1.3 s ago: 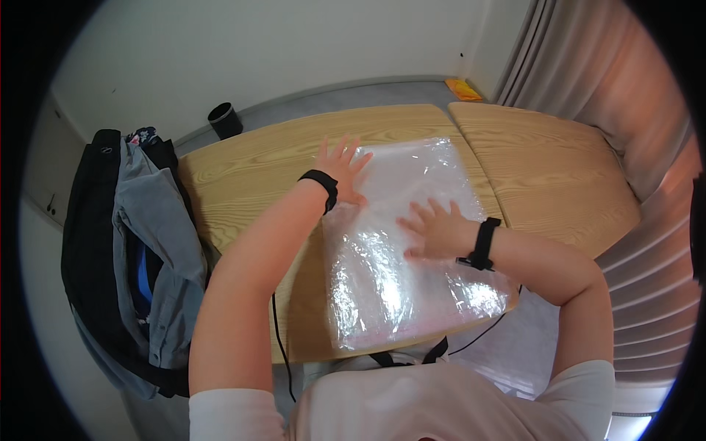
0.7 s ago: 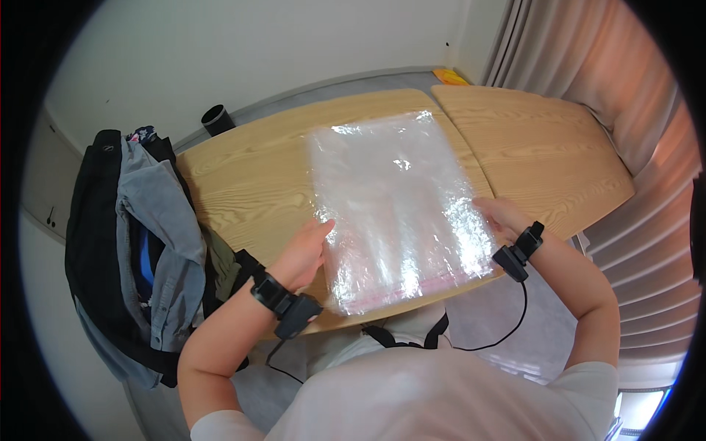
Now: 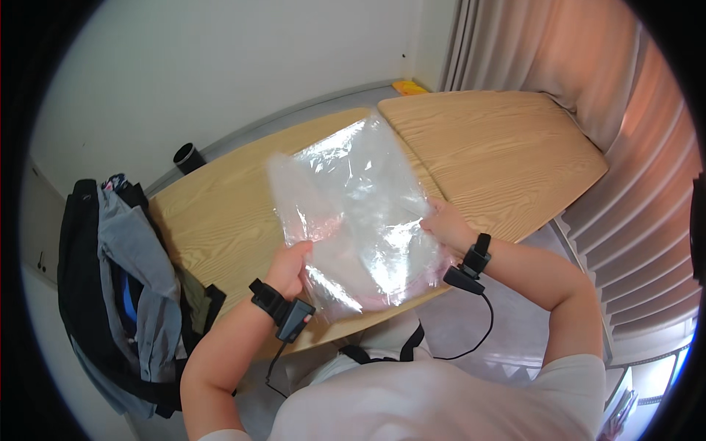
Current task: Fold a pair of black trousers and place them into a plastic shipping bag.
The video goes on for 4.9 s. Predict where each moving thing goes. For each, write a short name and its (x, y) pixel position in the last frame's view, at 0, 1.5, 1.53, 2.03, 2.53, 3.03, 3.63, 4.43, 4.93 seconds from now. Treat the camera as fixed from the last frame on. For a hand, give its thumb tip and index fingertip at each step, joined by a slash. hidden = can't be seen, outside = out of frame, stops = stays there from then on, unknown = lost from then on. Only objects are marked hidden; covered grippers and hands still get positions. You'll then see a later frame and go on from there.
stack of clear plastic bags: (359, 215) (484, 168) (483, 167) stops
black trousers: (82, 281) (82, 281) (82, 281) (82, 281) (82, 281) (90, 285) (84, 299) stops
left hand: (314, 241)/(320, 241) (351, 250)/(348, 233) (348, 251)/(345, 234) (310, 260)/(304, 240) (162, 324)/(138, 297) (85, 310)/(70, 313) outside outside outside
right hand: (421, 226)/(414, 210) (454, 165)/(461, 149) (454, 164)/(460, 148) (463, 165)/(460, 150) (438, 223)/(435, 232) (361, 281)/(360, 288) (363, 315)/(372, 320) (341, 308)/(346, 312) (342, 315)/(345, 317)

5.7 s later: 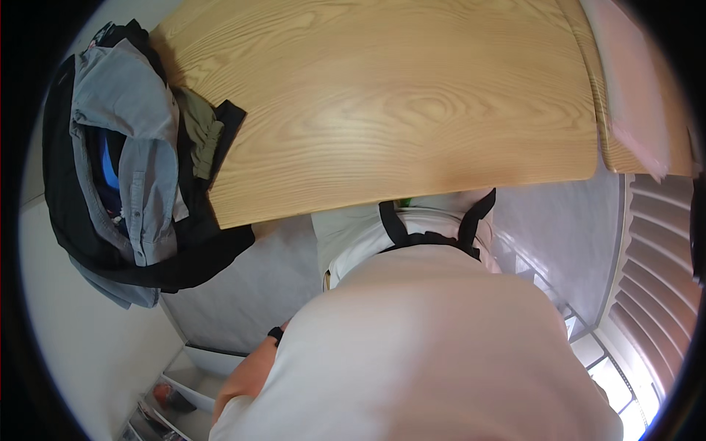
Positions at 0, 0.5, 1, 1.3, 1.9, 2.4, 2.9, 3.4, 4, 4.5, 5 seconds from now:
black trousers: (61, 176) (61, 176) (61, 176) (61, 176) (74, 181) (78, 192) (219, 172) (204, 184) (86, 310) (134, 321) (156, 356)
left hand: (325, 311)/(329, 311) (346, 280)/(351, 269) (364, 248)/(367, 237) (352, 248)/(347, 243) (76, 214)/(77, 225) unknown
right hand: (478, 302)/(478, 300) (475, 258)/(473, 250) (455, 210)/(458, 218) (454, 194)/(460, 213) (497, 132)/(488, 149) outside/(282, 78) (297, 103)/(284, 96) (299, 108)/(283, 102) (224, 144)/(249, 63) (48, 206)/(56, 180) (61, 322)/(57, 304)

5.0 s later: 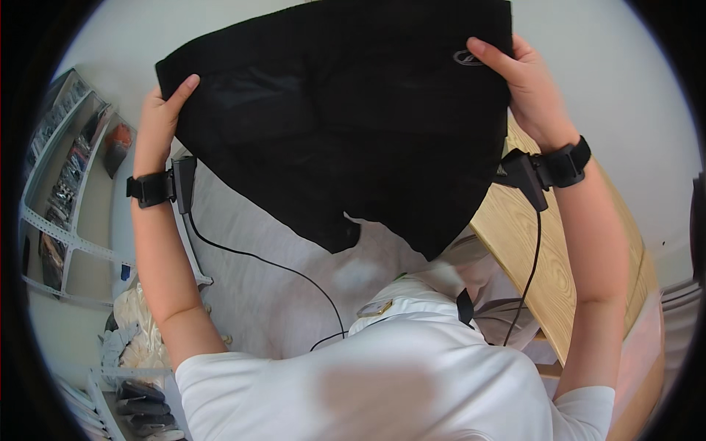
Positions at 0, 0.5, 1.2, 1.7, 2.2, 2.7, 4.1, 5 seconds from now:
black trousers: (347, 127) (322, 233) (382, 223) (385, 159) (376, 155) (377, 118) (324, 277) (353, 157)
left hand: (197, 77)/(199, 78) (145, 184)/(169, 177) (366, 124)/(390, 115) (335, 144)/(316, 69) (351, 111)/(333, 68) (365, 133)/(362, 112) (179, 148)/(200, 131) (208, 90)/(283, 62)
right hand: (474, 43)/(462, 35) (587, 177)/(548, 207) (402, 160)/(381, 141) (416, 106)/(411, 94) (427, 114)/(419, 107) (357, 150)/(357, 123) (396, 91)/(376, 70) (410, 59)/(403, 52)

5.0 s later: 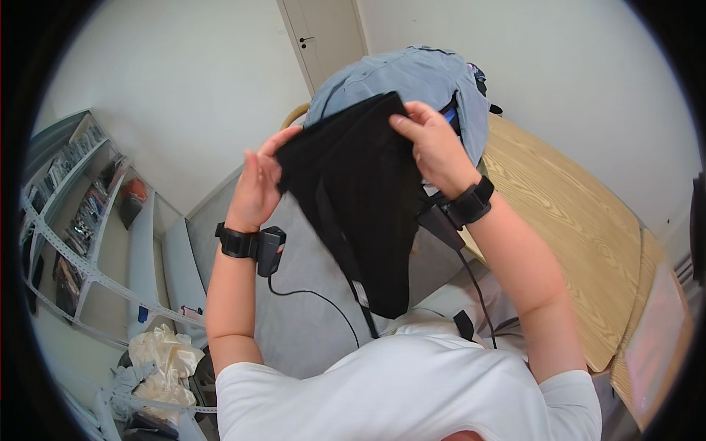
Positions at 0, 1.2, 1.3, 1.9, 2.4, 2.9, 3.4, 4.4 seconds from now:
black trousers: (359, 198) hidden hidden (346, 199) (538, 171) (511, 218) (519, 222) (528, 248)
right hand: (391, 117)/(386, 112) (398, 253)/(404, 206) (395, 262)/(403, 218) (521, 271)/(520, 254) (636, 279)/(639, 280) (614, 257)/(621, 249) (543, 271)/(552, 234) (543, 286)/(553, 249)

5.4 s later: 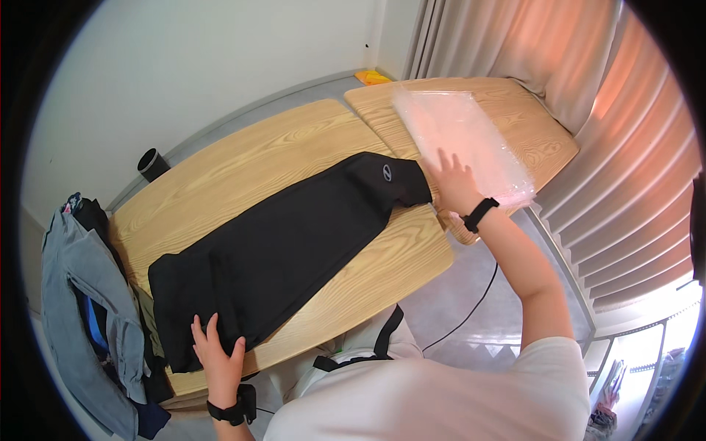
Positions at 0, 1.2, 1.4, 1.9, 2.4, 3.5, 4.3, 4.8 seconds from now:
stack of clear plastic bags: (466, 146) (486, 136) stops
black trousers: (281, 248) (281, 248) (271, 262) (283, 256) (296, 265) (291, 264) (297, 277) (311, 274)
left hand: (239, 344)/(213, 317) (227, 327)/(203, 308) (253, 333)/(210, 305) (204, 321)/(194, 309) (123, 341)/(123, 336) (272, 323)/(266, 319) (256, 360)/(253, 329) (295, 351)/(300, 332)
right hand: (440, 196)/(425, 157) (436, 162)/(435, 172) (410, 178)/(419, 182) (427, 168)/(428, 161) (500, 141)/(499, 137) (322, 297)/(325, 292) (336, 376)/(320, 363) (344, 344)/(322, 336)

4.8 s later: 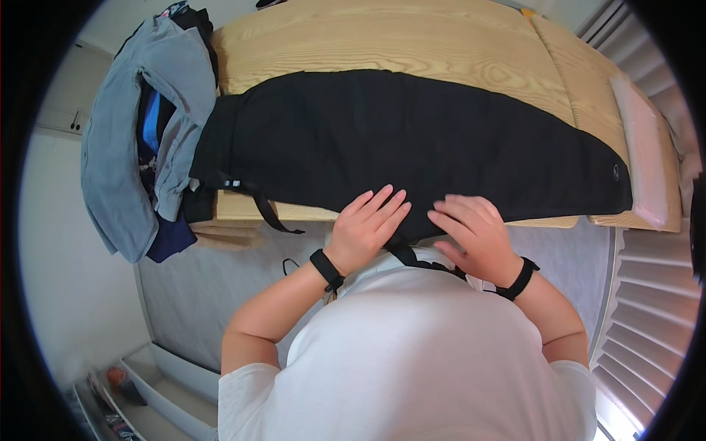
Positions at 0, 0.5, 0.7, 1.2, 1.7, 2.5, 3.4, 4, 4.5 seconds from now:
black trousers: (408, 149) (408, 149) (408, 149) (408, 149) (404, 150) (408, 141) (423, 146) (428, 147) (412, 145)
left hand: (385, 223)/(405, 205) (366, 223)/(385, 206) (368, 218)/(382, 205) (373, 221)/(393, 204) (331, 209)/(337, 190) (403, 222)/(410, 176) (393, 216)/(402, 179) (392, 216)/(400, 179) unknown
right hand: (444, 242)/(432, 220) (522, 208)/(516, 182) (594, 209)/(595, 184) (559, 205)/(557, 166) (469, 215)/(461, 200) (463, 168)/(470, 172) (612, 191)/(619, 199) (625, 178)/(621, 168) (529, 187)/(534, 149)

